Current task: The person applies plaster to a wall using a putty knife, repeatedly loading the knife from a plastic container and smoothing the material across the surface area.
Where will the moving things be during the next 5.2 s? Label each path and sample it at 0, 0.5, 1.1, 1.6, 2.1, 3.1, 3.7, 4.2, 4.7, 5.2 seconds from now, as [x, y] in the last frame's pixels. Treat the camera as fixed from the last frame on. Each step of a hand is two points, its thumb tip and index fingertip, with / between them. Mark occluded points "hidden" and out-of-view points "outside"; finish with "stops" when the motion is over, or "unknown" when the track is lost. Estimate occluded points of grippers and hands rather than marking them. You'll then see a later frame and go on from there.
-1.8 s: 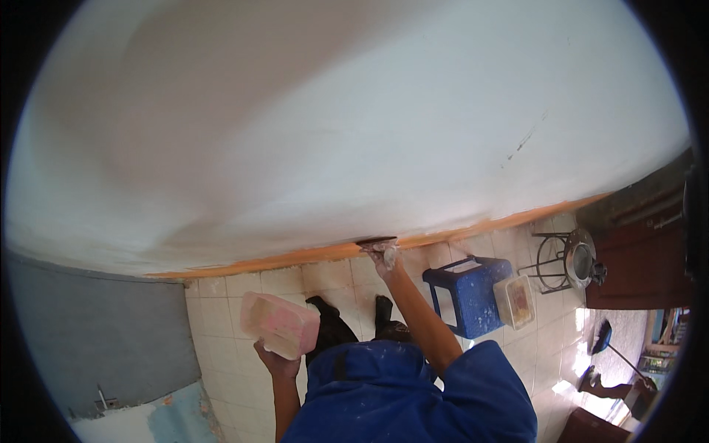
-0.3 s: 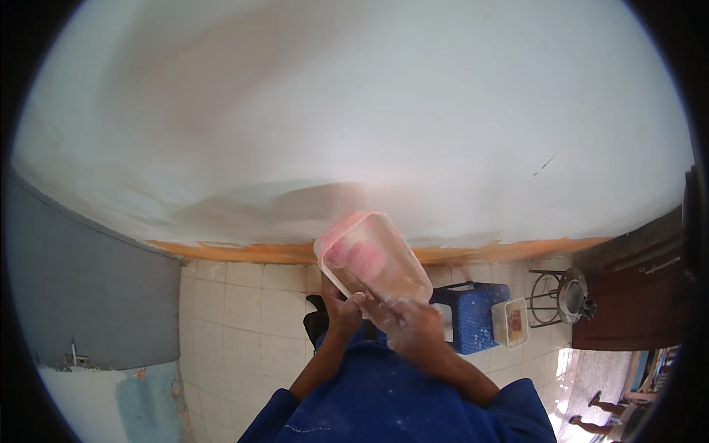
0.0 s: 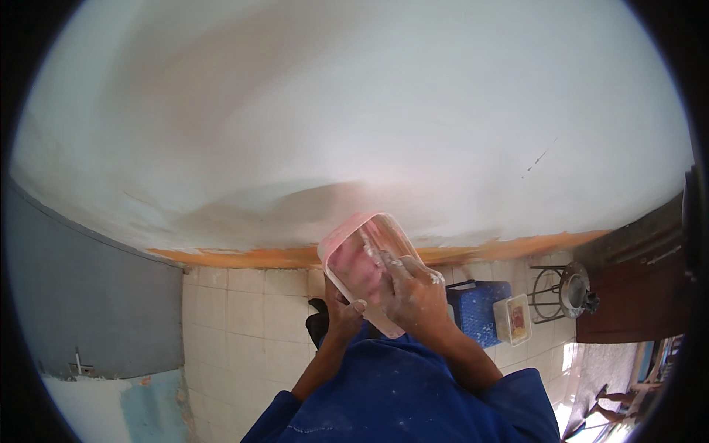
pink translucent plastic container: [369, 269] [357, 270] [365, 269] [355, 270] [349, 273] [363, 263] [368, 258] [373, 262] [360, 278] [378, 283]
red plaster-covered putty knife: [377, 253] [349, 291] [353, 283] [373, 274] [347, 293] [370, 295] [377, 295] [380, 278] [414, 275] [446, 283]
left hand: [361, 304]/[343, 251] [341, 300]/[336, 251] [340, 298]/[337, 249] [338, 298]/[333, 244] [328, 309]/[329, 241] [347, 276]/[331, 239] [358, 275]/[336, 242] [353, 276]/[343, 242] [336, 275]/[346, 262] [353, 276]/[360, 271]
right hand: [387, 277]/[386, 260] [373, 306]/[379, 299] [377, 300]/[380, 297] [376, 293]/[385, 290] [368, 300]/[374, 295] [371, 303]/[375, 299] [374, 301]/[379, 302] [387, 292]/[382, 286] [426, 282]/[421, 270] [454, 299]/[453, 282]

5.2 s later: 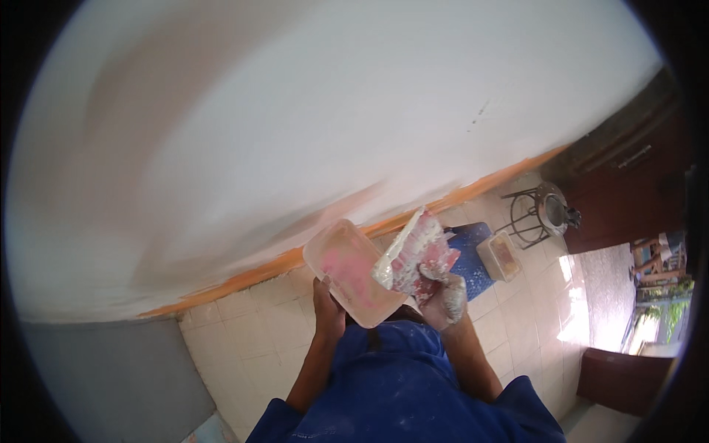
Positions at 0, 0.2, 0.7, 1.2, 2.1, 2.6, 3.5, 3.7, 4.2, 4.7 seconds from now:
pink translucent plastic container: [352, 272] [362, 283] [376, 289] [337, 328] [300, 321] [291, 323] [281, 321] [275, 325] [278, 318] [274, 328]
red plaster-covered putty knife: [417, 256] [418, 267] [429, 259] [415, 227] [398, 224] [401, 203] [387, 211] [385, 191] [387, 200] [387, 217]
left hand: [326, 275]/[331, 266] [339, 288]/[343, 281] [359, 301]/[364, 290] [324, 343]/[331, 332] [286, 338]/[292, 321] [279, 339]/[282, 325] [268, 338]/[272, 321] [264, 345]/[266, 328] [267, 337]/[272, 320] [263, 347]/[268, 327]
right hand: [430, 269]/[424, 251] [426, 277]/[424, 260] [434, 270]/[434, 256] [428, 220]/[422, 219] [404, 228]/[405, 214] [415, 207]/[412, 201] [390, 210]/[390, 204] [393, 192]/[395, 188] [390, 202]/[387, 195] [394, 215]/[392, 206]

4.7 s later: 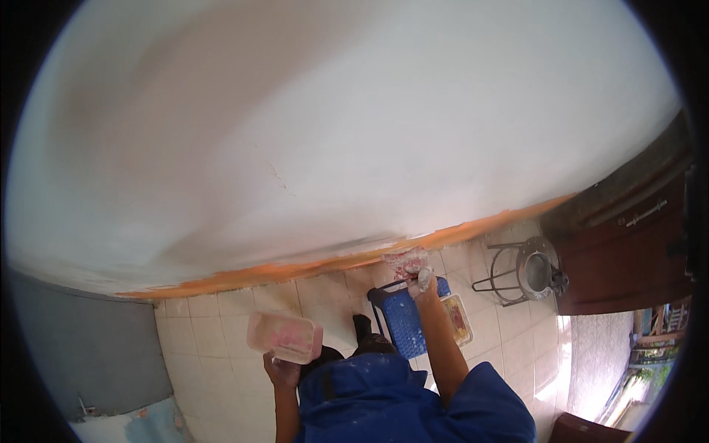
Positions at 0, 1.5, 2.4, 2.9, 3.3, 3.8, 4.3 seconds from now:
red plaster-covered putty knife: [407, 264] [418, 245] [426, 233] [419, 243] [432, 254] [446, 238] [431, 227]
right hand: [413, 263]/[413, 255] [421, 250]/[427, 243] [435, 236]/[438, 232] [424, 246]/[428, 241] [438, 257]/[441, 249] [454, 250]/[456, 240] [444, 231]/[444, 227]

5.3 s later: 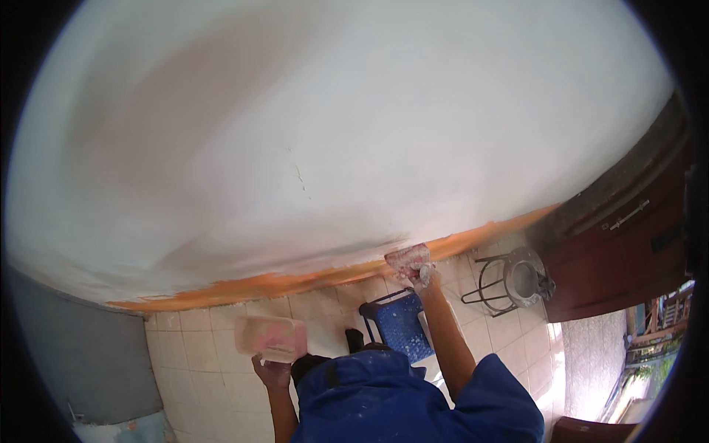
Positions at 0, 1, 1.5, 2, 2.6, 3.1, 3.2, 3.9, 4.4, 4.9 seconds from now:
pink translucent plastic container: [270, 338] [268, 339] [264, 338] [261, 337] [259, 332] [262, 330] [260, 330] stops
red plaster-covered putty knife: [408, 260] [449, 215] [435, 215] [425, 224] [423, 210] [416, 230] [423, 215] [424, 221] [424, 227] [410, 262]
left hand: [258, 354]/[268, 339] [256, 354]/[266, 340] [249, 354]/[259, 339] [247, 354]/[257, 338] [244, 348]/[255, 333] [248, 345]/[258, 329] [245, 346]/[256, 330] stops
right hand: [415, 264]/[420, 258] [460, 237]/[463, 227] [445, 223]/[448, 217] [437, 230]/[442, 222] [435, 208]/[437, 206] [422, 234]/[427, 227] [430, 220]/[435, 214] [437, 239]/[443, 232] [431, 234]/[435, 230] [418, 265]/[423, 262]

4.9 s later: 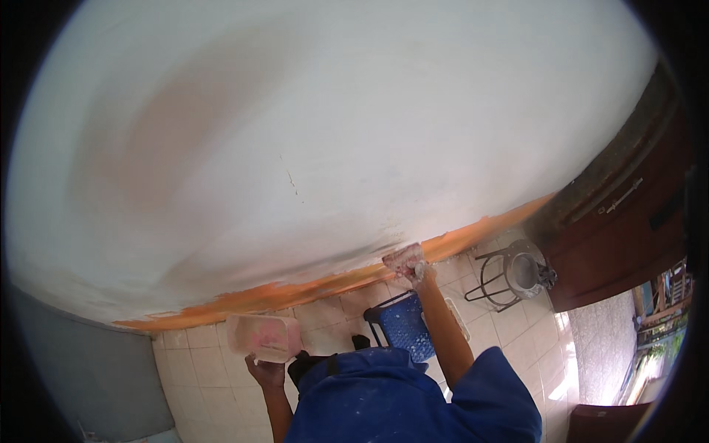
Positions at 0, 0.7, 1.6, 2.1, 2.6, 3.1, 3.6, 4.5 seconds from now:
pink translucent plastic container: [264, 337] [264, 335] [263, 345] [262, 345] [256, 356] [261, 348] [255, 358] [256, 345]
red plaster-covered putty knife: [404, 260] [410, 255] [407, 260] [429, 233] [401, 255] [414, 264] [411, 248] [398, 255]
left hand: [251, 353]/[260, 338] [253, 351]/[261, 337] [250, 359]/[260, 344] [247, 359]/[257, 344] [242, 371]/[250, 356] [249, 362]/[256, 347] [241, 373]/[250, 359] [243, 361]/[251, 346]
right hand: [412, 262]/[416, 259] [416, 259]/[418, 254] [413, 260]/[412, 260] [441, 247]/[445, 241] [406, 257]/[407, 253] [419, 270]/[422, 264] [422, 255]/[422, 250] [403, 258]/[404, 253]

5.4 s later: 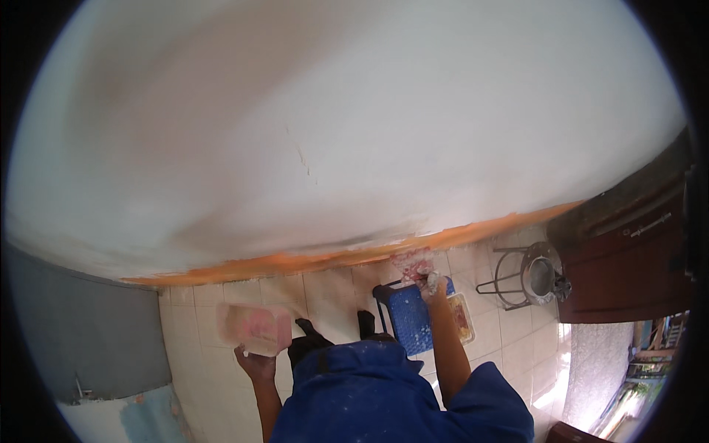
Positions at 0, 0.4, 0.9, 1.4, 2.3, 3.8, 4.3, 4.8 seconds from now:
pink translucent plastic container: [254, 328] [255, 325] [267, 311] [267, 314] [294, 290] [312, 290] [314, 294] [320, 290]
red plaster-covered putty knife: [413, 265] [429, 223] [436, 239] [437, 247] [380, 293] [311, 317] [319, 305] [321, 316]
left hand: [239, 343]/[248, 326] [239, 340]/[247, 322] [250, 327]/[260, 308] [248, 330]/[258, 311] [286, 317]/[286, 286] [308, 339]/[298, 287] [315, 332]/[295, 287] [319, 331]/[295, 284]
right hand: [422, 268]/[421, 265] [442, 229]/[444, 222] [444, 241]/[443, 238] [448, 249]/[448, 245] [405, 309]/[400, 298] [344, 318]/[342, 313] [346, 311]/[348, 310] [341, 325]/[344, 316]

